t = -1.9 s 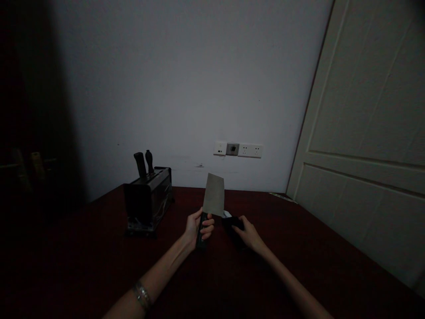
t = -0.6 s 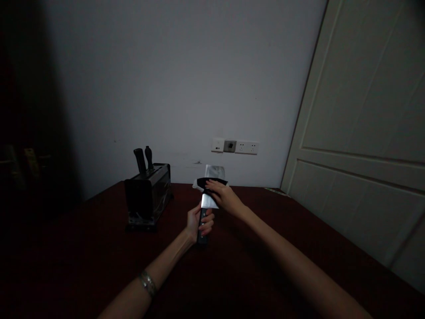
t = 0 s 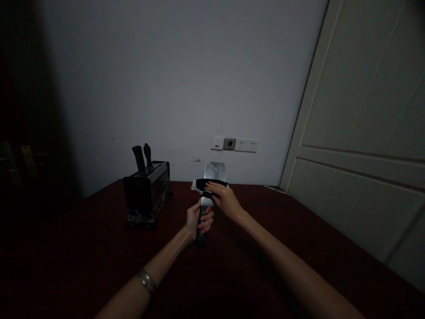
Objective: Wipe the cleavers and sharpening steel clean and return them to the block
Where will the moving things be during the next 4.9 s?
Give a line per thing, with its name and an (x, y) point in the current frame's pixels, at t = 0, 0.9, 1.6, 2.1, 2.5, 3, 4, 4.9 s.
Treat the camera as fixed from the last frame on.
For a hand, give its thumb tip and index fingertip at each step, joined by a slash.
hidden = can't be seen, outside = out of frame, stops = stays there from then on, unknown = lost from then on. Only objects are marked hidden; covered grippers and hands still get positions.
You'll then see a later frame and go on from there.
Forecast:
black and white wiping cloth: (208, 185) (214, 168) (210, 168) (205, 191) (213, 167) (206, 177) (208, 179) (211, 176)
right hand: (210, 196)/(202, 190) (214, 175)/(207, 170) (211, 176)/(204, 172) (207, 201)/(198, 196) (213, 174)/(207, 169) (208, 186)/(200, 181) (209, 188)/(202, 182) (213, 185)/(205, 179)

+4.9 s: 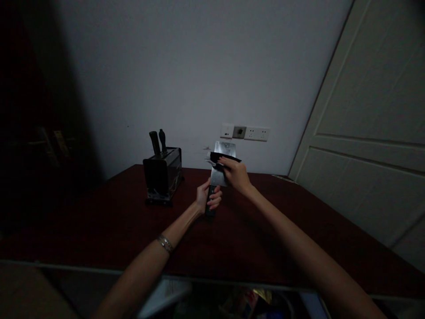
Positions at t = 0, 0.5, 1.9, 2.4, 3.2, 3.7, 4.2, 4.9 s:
black and white wiping cloth: (222, 159) (224, 172) (222, 170) (221, 160) (216, 168) (224, 149) stops
right hand: (224, 168)/(216, 162) (228, 182)/(218, 175) (225, 180)/(216, 174) (222, 171)/(215, 164) (218, 178)/(211, 172) (223, 158)/(217, 152) (224, 156)/(217, 149) (226, 156)/(220, 150)

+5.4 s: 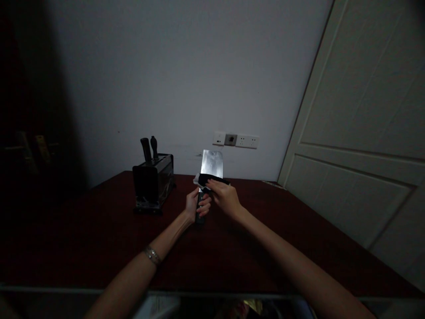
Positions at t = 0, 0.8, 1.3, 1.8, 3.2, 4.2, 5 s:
steel cleaver with black handle: (207, 181) (208, 181) (209, 182) (212, 190) (215, 191) (215, 190) (211, 186)
black and white wiping cloth: (211, 181) (205, 177) (207, 180) (213, 170) (218, 158) (219, 160) (218, 185)
left hand: (202, 187)/(203, 198) (204, 187)/(204, 198) (204, 188)/(206, 200) (206, 190)/(209, 203) (209, 192)/(212, 207) (209, 192)/(210, 205) (204, 190)/(207, 201)
right hand: (213, 191)/(205, 184) (209, 185)/(202, 180) (209, 185)/(204, 182) (212, 174)/(209, 170) (218, 165)/(214, 156) (216, 165)/(212, 158) (219, 195)/(209, 186)

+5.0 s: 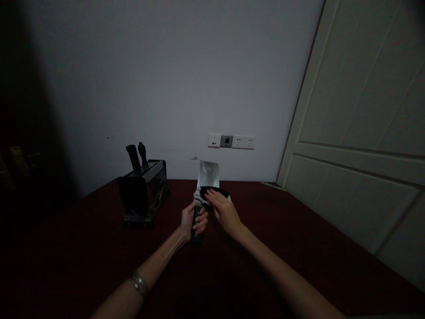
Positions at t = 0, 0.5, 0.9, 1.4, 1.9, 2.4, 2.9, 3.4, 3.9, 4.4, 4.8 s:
black and white wiping cloth: (212, 194) (210, 182) (207, 184) (207, 176) (204, 193) (213, 164) (205, 183) (213, 176) (205, 185) (204, 189) (207, 177)
right hand: (214, 204)/(203, 195) (210, 190)/(202, 182) (204, 191)/(199, 184) (204, 181)/(200, 176) (203, 201)/(196, 195) (209, 169)/(205, 163) (203, 191)/(196, 185) (211, 182)/(206, 176) (202, 194)/(196, 190) (203, 197)/(196, 193) (206, 181)/(202, 175)

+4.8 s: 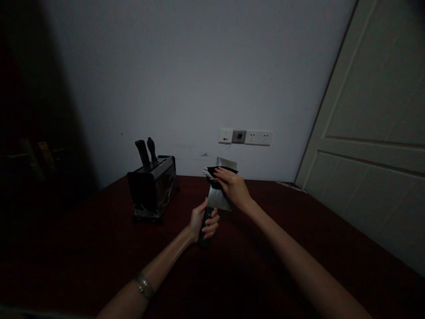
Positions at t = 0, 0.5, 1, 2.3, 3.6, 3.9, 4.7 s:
steel cleaver with black handle: (216, 199) (217, 197) (221, 202) (217, 198) (214, 193) stops
black and white wiping cloth: (218, 175) (214, 190) (228, 161) (226, 180) (225, 196) (239, 188) (228, 213)
right hand: (216, 179)/(212, 172) (213, 200)/(204, 194) (226, 164)/(220, 159) (226, 186)/(219, 180) (228, 206)/(216, 199) (242, 196)/(232, 188) (230, 217)/(227, 209)

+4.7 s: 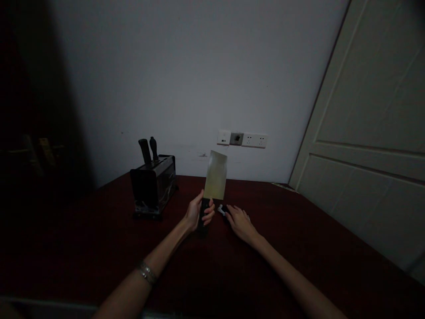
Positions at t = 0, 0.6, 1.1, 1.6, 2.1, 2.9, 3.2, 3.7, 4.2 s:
steel cleaver with black handle: (213, 188) (213, 189) (214, 188) (216, 185) (218, 188) (222, 187) (231, 185) (230, 191) (228, 194)
black and white wiping cloth: (225, 210) (244, 217) (244, 217) (244, 217) (244, 217) (244, 217) hidden hidden hidden
left hand: (205, 190)/(210, 205) (220, 213)/(220, 203) (226, 216)/(223, 204) (228, 217)/(226, 202) (228, 220)/(226, 206) (230, 220)/(224, 201) (211, 192)/(216, 199) (236, 225)/(237, 222) (218, 196)/(217, 196)
right hand: (227, 214)/(224, 207) (224, 200)/(215, 212) (222, 196)/(210, 207) (222, 195)/(212, 204) (223, 197)/(213, 211) (229, 194)/(222, 209) (240, 191)/(233, 210) (239, 197)/(240, 216) (237, 200)/(240, 220)

